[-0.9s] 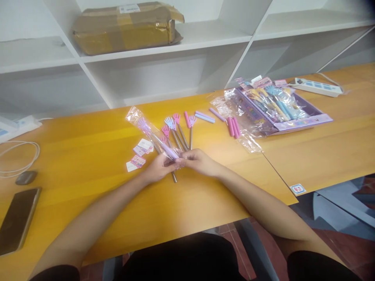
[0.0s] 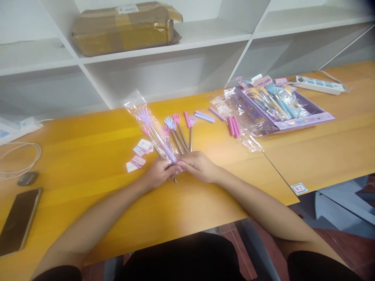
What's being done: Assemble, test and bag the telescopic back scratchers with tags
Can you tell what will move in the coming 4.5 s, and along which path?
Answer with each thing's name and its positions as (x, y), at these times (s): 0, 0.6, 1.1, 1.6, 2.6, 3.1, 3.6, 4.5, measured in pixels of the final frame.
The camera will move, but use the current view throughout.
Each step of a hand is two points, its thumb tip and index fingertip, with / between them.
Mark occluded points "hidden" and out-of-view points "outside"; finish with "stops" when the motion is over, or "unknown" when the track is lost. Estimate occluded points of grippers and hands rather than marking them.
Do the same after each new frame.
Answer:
purple back scratcher in clear bag: (159, 139) (168, 140) (170, 142) (181, 154) (165, 196) (165, 199) (165, 200) (165, 203)
left hand: (181, 167)/(175, 175) (178, 162)/(176, 172) (180, 168)/(181, 176) (176, 179)/(177, 185) (150, 158)/(151, 151) (144, 164)/(146, 155) (144, 164)/(147, 156) (146, 165)/(149, 162)
right hand: (178, 164)/(177, 173) (183, 156)/(181, 172) (185, 158)/(186, 169) (179, 151)/(180, 153) (163, 194)/(166, 193) (163, 196)/(169, 196) (164, 197)/(170, 197) (166, 199)/(170, 200)

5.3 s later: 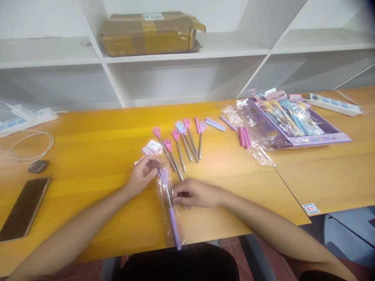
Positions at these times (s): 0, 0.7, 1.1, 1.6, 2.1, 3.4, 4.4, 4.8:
purple back scratcher in clear bag: (171, 206) (171, 206) (171, 211) (168, 216) (167, 220) (173, 224) (176, 227) (176, 229)
purple and white paper tag: (148, 151) (148, 151) (148, 151) (148, 151) (144, 151) (171, 165) (170, 170) (168, 174)
left hand: (158, 168)/(159, 164) (156, 162)/(158, 161) (148, 156)/(148, 158) (147, 159)/(150, 164) (150, 166)/(155, 175) (155, 166)/(167, 162) stops
right hand: (174, 203)/(177, 208) (174, 201)/(178, 206) (174, 206)/(178, 209) (164, 153)/(159, 154) (150, 152)/(138, 149) (179, 167)/(180, 166) (176, 170)/(170, 166) (176, 174)/(167, 171)

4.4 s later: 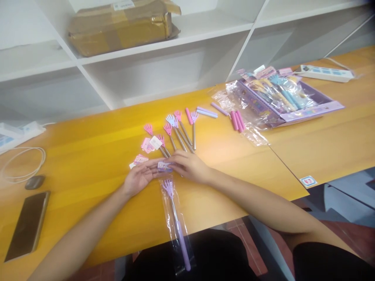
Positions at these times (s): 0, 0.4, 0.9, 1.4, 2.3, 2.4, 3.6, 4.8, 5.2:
left hand: (147, 163)/(165, 160) (147, 163)/(164, 160) (148, 164)/(164, 158) (148, 164)/(163, 157) (164, 177)/(165, 157) (167, 180)/(169, 164) (165, 176)/(166, 164) (168, 177)/(170, 173) (163, 173)/(165, 168)
right hand: (171, 166)/(164, 163) (172, 169)/(163, 168) (173, 167)/(166, 167) (174, 168)/(167, 167) (171, 164)/(173, 165) (172, 162)/(174, 163) (170, 174)/(168, 169) (172, 178)/(174, 178) (171, 177)/(172, 176)

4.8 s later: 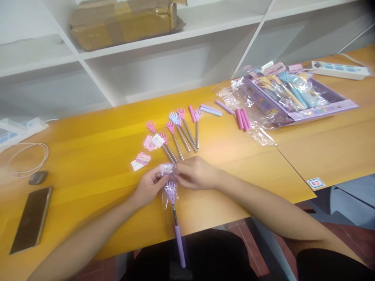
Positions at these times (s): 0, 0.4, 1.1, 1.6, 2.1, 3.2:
left hand: (170, 176)/(172, 172) (165, 171)/(166, 167) (162, 169)/(166, 171) (164, 170)/(170, 169) (165, 171)/(171, 171) (167, 173)/(171, 175)
right hand: (174, 176)/(176, 176) (173, 175)/(174, 175) (174, 175)/(166, 170) (175, 166)/(179, 167) (174, 164)/(177, 172) (170, 174)/(173, 180)

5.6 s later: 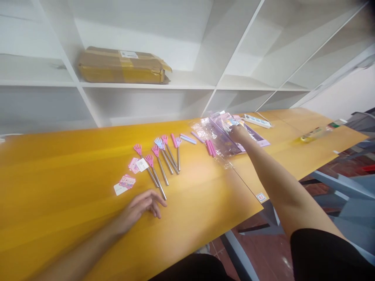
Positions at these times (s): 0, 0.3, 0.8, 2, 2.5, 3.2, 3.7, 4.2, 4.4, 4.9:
metal back scratcher with purple claw: (178, 154) (178, 154) (178, 154) (191, 141) (182, 152) (158, 183) (170, 177) (188, 164) stops
purple handle sleeve: (189, 137) (189, 137) (189, 137) hidden hidden (161, 200) (158, 191) (157, 186) (158, 188) (160, 189)
left hand: (152, 198)/(162, 203) (154, 199)/(162, 204) (160, 203)/(161, 208) (159, 204)/(161, 208) (159, 205)/(161, 209) (160, 206)/(161, 210) (158, 201)/(155, 208) (154, 196)/(151, 208) (155, 198)/(153, 210) (157, 199)/(156, 210)
right hand: (228, 128)/(228, 125) (222, 136)/(217, 135) (181, 156)/(185, 158) (192, 143)/(193, 141) unknown

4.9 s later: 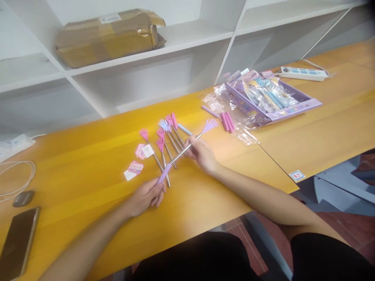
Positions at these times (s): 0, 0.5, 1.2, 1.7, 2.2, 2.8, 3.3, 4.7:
metal back scratcher with purple claw: (190, 145) (195, 146) (193, 144) (175, 149) (176, 147) (176, 149) (176, 150) (172, 156)
purple handle sleeve: (163, 175) (167, 178) (164, 174) (138, 167) (138, 166) (138, 165) (138, 167) (139, 169)
left hand: (162, 184)/(163, 193) (162, 186)/(166, 193) (158, 181)/(162, 185) (131, 162)/(137, 167) (139, 165)/(135, 165) (139, 165)/(136, 165) (139, 167)/(136, 166) (140, 169)/(137, 168)
right hand: (191, 137)/(187, 148) (193, 141)/(188, 151) (207, 118)/(202, 124) (185, 140)/(187, 141) (186, 141)/(186, 137) (190, 143)/(190, 144) (188, 146)/(188, 147) (182, 153)/(183, 155)

